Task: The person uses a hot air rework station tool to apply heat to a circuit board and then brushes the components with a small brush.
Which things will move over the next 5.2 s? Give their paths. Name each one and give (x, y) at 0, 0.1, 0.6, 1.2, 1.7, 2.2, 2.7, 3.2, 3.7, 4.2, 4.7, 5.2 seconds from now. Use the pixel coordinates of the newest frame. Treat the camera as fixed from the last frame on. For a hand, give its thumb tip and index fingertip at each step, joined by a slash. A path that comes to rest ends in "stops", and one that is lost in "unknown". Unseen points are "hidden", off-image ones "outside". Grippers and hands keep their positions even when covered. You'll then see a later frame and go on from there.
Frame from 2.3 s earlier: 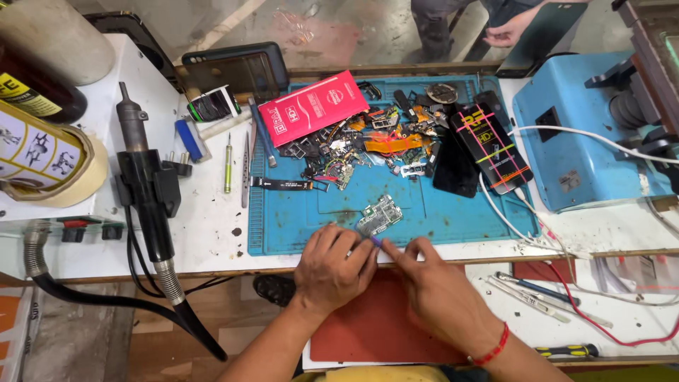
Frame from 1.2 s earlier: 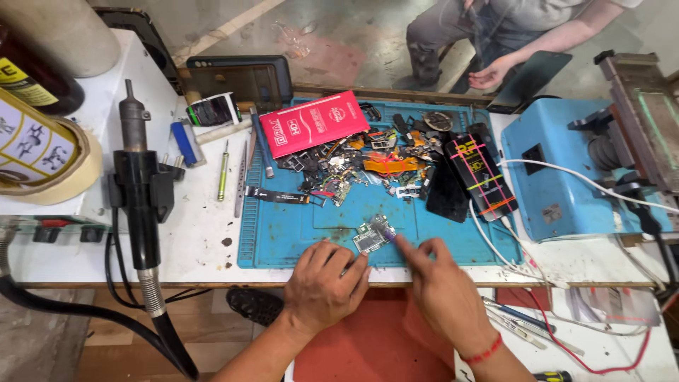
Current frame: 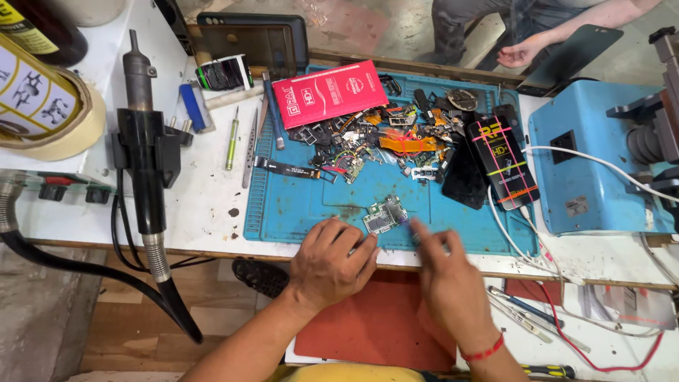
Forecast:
small circuit board: (384, 215) (385, 215) (384, 218) (386, 220) (393, 226) stops
small purple-handled brush: (407, 221) (390, 236) (382, 238) (378, 243) (388, 248) (387, 247) (394, 243) (392, 237) (389, 246) (386, 246) (393, 238) (386, 245)
right hand: (422, 261)/(411, 226) (416, 271)/(403, 235) (412, 273)/(392, 238) (414, 278)/(391, 237) (420, 281)/(401, 243) (422, 279)/(400, 241) (422, 281)/(402, 243) (417, 273)/(399, 240) stops

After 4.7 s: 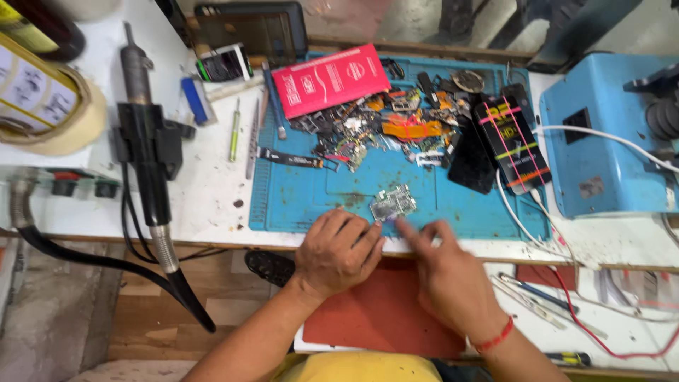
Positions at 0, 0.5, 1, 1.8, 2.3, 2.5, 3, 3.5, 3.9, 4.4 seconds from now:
small purple-handled brush: (396, 218) (389, 225) (393, 220) (390, 209) (391, 220) (403, 209) (399, 218) (398, 216) (408, 203) (440, 265)
left hand: (380, 241)/(377, 228) (380, 240)/(376, 226) (377, 241)/(374, 227) (377, 243)/(374, 229) (376, 243)/(372, 231) (375, 242)/(371, 230) (379, 242)/(375, 230) (465, 357)/(468, 334) (383, 283)/(374, 259) (332, 239)/(318, 211)
right hand: (424, 255)/(402, 218) (423, 257)/(401, 218) (422, 252)/(403, 214) (423, 252)/(394, 216) (419, 260)/(396, 222) (426, 254)/(406, 217) (421, 264)/(403, 226) (427, 254)/(405, 216) (426, 239)/(407, 212) (447, 269)/(425, 237)

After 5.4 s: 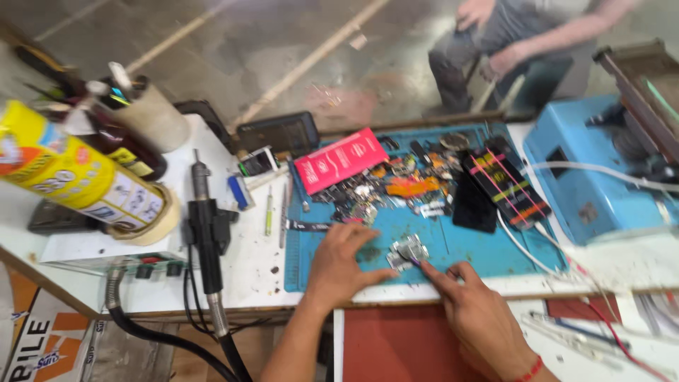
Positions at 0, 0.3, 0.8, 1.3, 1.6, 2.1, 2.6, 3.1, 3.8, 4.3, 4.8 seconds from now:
small circuit board: (407, 253) (407, 253) (406, 257) (403, 253) (406, 253) (401, 257) (402, 257) (399, 256) (393, 250) stops
small purple-handled brush: (415, 261) (426, 257) (424, 254) (419, 257) (410, 272) (411, 257) (427, 259) (426, 263) (421, 256) (418, 246) (403, 245)
left hand: (395, 275)/(379, 238) (398, 280)/(384, 250) (399, 285)/(385, 254) (394, 290)/(390, 270) (394, 289)/(392, 273) (393, 291)/(390, 276) (392, 292)/(387, 277) (390, 289)/(386, 276) stops
right hand: (444, 292)/(420, 259) (453, 301)/(427, 261) (451, 305)/(419, 262) (444, 303)/(420, 264) (450, 301)/(418, 260) (447, 278)/(418, 246) (448, 299)/(425, 259) (453, 307)/(424, 263) (445, 305)/(419, 261) (448, 289)/(424, 251) (439, 284)/(417, 252)

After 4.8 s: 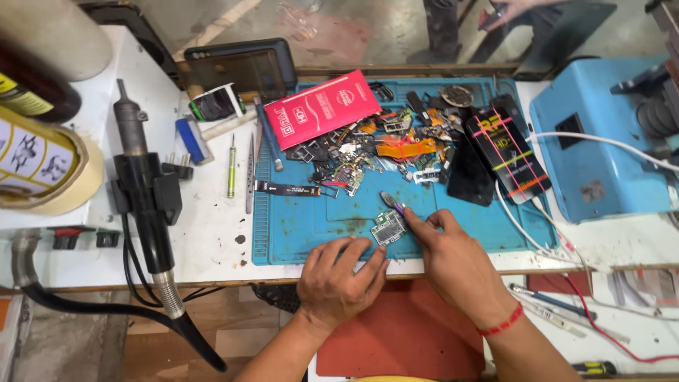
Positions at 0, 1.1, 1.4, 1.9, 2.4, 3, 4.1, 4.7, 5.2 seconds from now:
small circuit board: (390, 225) (396, 243) (391, 235) (394, 237) (395, 229) (394, 231) (397, 229) (394, 226) (394, 235)
small purple-handled brush: (401, 210) (430, 255) (411, 241) (395, 255) (394, 251) (408, 225) (397, 244) (409, 229) (399, 240)
left hand: (384, 263)/(380, 251) (393, 263)/(373, 243) (389, 262)/(370, 238) (386, 260)/(370, 242) (390, 266)/(381, 254) stops
right hand: (437, 252)/(416, 218) (443, 294)/(434, 255) (432, 288)/(410, 251) (430, 286)/(406, 246) (435, 283)/(408, 239) (434, 279)/(414, 232) (433, 274)/(405, 238) (434, 276)/(410, 237) (436, 264)/(405, 230)

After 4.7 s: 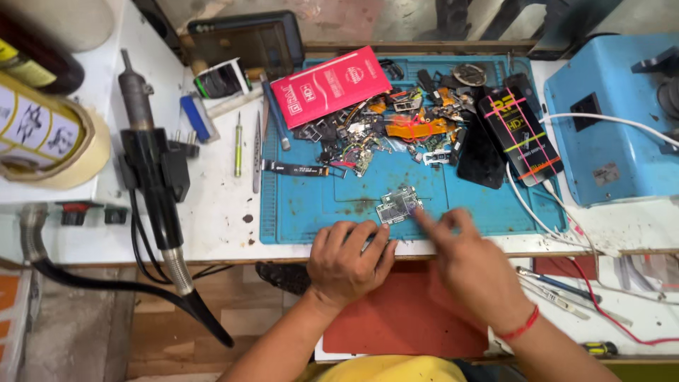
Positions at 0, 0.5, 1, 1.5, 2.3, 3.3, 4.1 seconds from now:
small circuit board: (399, 206) (399, 214) (396, 219) (395, 208) (397, 209) (396, 208) (398, 214)
small purple-handled brush: (413, 210) (402, 221) (417, 219) (417, 207) (393, 230) (408, 224) (413, 219)

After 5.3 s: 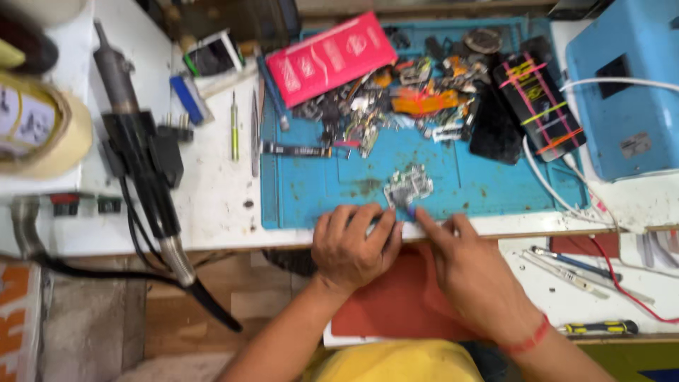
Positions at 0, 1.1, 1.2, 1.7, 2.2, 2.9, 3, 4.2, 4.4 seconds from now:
small purple-handled brush: (412, 210) (412, 184) (404, 193) (406, 204) (417, 211) (416, 212) (443, 183) (440, 174) (432, 181)
left hand: (395, 221)/(389, 210) (394, 225)/(389, 216) (394, 224)/(389, 215) (403, 213)/(383, 176) (403, 216)/(398, 173) (402, 210)/(398, 181) (401, 206)/(397, 179) (400, 204)/(391, 168) (400, 203)/(391, 170)
right hand: (429, 246)/(416, 208) (444, 227)/(419, 189) (436, 233)/(407, 195) (444, 243)/(415, 196) (455, 250)/(429, 203) (457, 252)/(432, 200) (463, 234)/(446, 189) (457, 228)/(437, 186) (457, 230)/(433, 187)

